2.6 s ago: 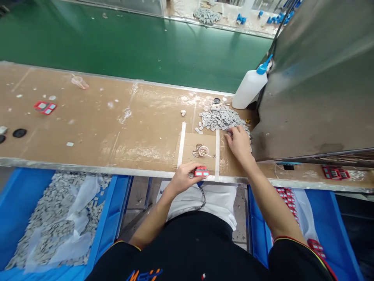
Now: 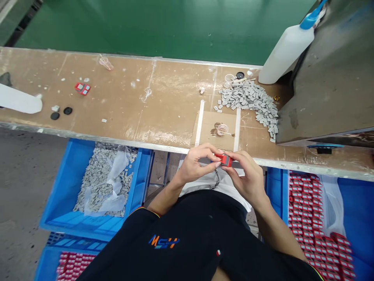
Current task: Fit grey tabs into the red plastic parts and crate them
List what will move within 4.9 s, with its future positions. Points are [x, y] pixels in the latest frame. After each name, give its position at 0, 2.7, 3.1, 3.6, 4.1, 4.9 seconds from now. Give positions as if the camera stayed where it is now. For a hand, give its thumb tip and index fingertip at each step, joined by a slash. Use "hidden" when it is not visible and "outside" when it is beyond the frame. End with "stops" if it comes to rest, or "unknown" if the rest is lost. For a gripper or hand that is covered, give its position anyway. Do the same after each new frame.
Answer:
red plastic toy car body: hidden hidden [221, 156] [217, 146] stops
thin glue applicator stick: [228, 133] [228, 133] [228, 133] [228, 127] [227, 140] [222, 141]
left hand: [221, 163]/[220, 164] [252, 180]/[255, 169] [230, 169]/[229, 148] [222, 151]/[220, 144] stops

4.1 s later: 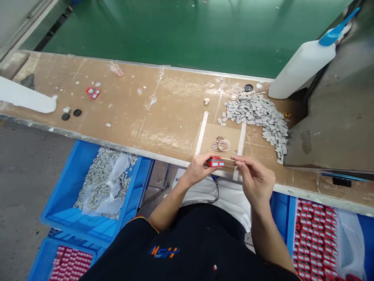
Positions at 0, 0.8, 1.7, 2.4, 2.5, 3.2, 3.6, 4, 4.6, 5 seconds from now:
red plastic toy car body: [216, 162] [217, 163] [216, 163] [215, 164] [216, 165] [216, 166] [216, 169] [214, 171] [213, 171] [213, 167]
thin glue applicator stick: [227, 158] [222, 159] [230, 148] stops
small grey tab: hidden hidden hidden hidden hidden [242, 138] [223, 167] [218, 166] hidden hidden
left hand: [221, 167]/[220, 159] [220, 168]/[220, 160] [220, 168]/[221, 160] [221, 171]/[220, 163] [220, 171]/[220, 163] [218, 171]/[222, 156] [220, 178]/[218, 164] [219, 179]/[217, 167] [219, 178]/[216, 168] [219, 174]/[215, 166]
right hand: [237, 161]/[233, 160] [228, 161]/[221, 162] [231, 128]/[226, 127] [250, 132]/[245, 133] [251, 139]/[246, 142] [244, 141]/[240, 139] [225, 167]/[223, 167] [218, 166]/[219, 168] [219, 168]/[219, 175] [217, 172]/[215, 166]

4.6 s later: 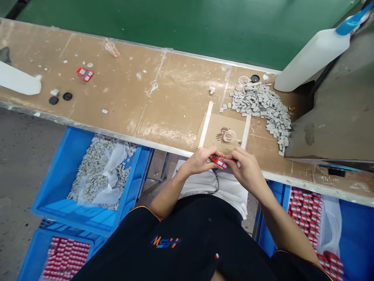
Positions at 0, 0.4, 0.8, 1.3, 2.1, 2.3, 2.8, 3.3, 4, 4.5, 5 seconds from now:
red plastic toy car body: [219, 162] [219, 157] [229, 163] [226, 165] [254, 184] [347, 197] hidden hidden hidden hidden hidden
thin glue applicator stick: [235, 139] [235, 139] [235, 139] [235, 139] [235, 139] [235, 139] [235, 139] [235, 139] [235, 139] [235, 136] [228, 151]
left hand: [224, 168]/[221, 159] [225, 164]/[220, 156] [227, 168]/[225, 166] [228, 172]/[227, 165] [241, 190]/[250, 176] [233, 175]/[235, 165] [226, 169]/[222, 163] [224, 175]/[225, 172] [225, 162]/[225, 152] [223, 158]/[225, 149] [224, 157]/[225, 150]
right hand: [225, 158]/[225, 165] [224, 162]/[221, 156] [229, 168]/[231, 158] [229, 171]/[231, 163] [267, 190]/[264, 193] [347, 199]/[343, 200] unknown

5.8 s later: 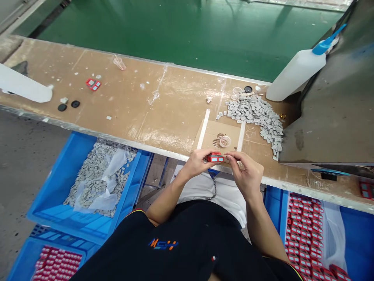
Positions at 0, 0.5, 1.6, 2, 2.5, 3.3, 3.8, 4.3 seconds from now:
red plastic toy car body: [216, 158] [215, 157] [215, 158] [214, 160] [214, 163] [218, 166] [227, 170] [228, 169]
thin glue applicator stick: [223, 155] [222, 154] [231, 144] stops
small grey tab: hidden hidden hidden [244, 143] [218, 159] hidden hidden hidden
left hand: [220, 162]/[221, 155] [220, 162]/[221, 155] [218, 163]/[218, 156] [218, 166]/[215, 156] [218, 171]/[217, 160] [220, 173]/[219, 164] [223, 173]/[226, 173] [226, 173]/[229, 168]
right hand: [228, 156]/[223, 156] [228, 157]/[223, 157] [244, 132]/[240, 135] [244, 143]/[239, 144] [219, 159]/[218, 161] [223, 169]/[223, 158] [228, 176]/[228, 166] [228, 174]/[229, 165]

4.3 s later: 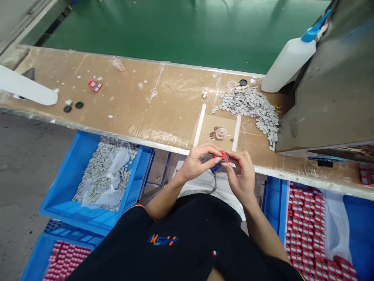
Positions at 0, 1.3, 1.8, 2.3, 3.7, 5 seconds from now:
thin glue applicator stick: [227, 136] [227, 136] [227, 136] [227, 136] [226, 147] [227, 135]
left hand: [221, 161]/[223, 157] [225, 166]/[227, 162] [230, 173]/[231, 170] [239, 188]/[246, 179] [220, 155]/[217, 149] [220, 154]/[218, 148]
right hand: [223, 162]/[224, 154] outside unknown

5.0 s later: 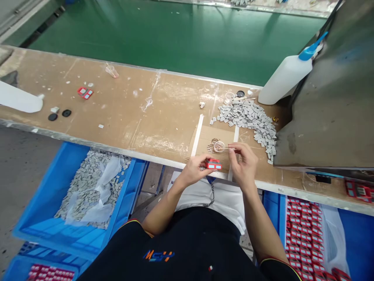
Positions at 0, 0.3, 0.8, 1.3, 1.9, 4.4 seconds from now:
red plastic toy car body: [213, 164] [214, 165] [210, 166] [215, 169] [214, 174] [195, 216]
left hand: [218, 170]/[216, 162] [218, 170]/[216, 162] [219, 175]/[217, 163] [220, 178]/[218, 165] [216, 181]/[217, 168] [210, 232]/[206, 204]
right hand: [230, 149]/[227, 150] [231, 137]/[227, 133] [233, 122]/[233, 130] [227, 166]/[227, 163] [218, 171]/[218, 172] [201, 230]/[203, 230]

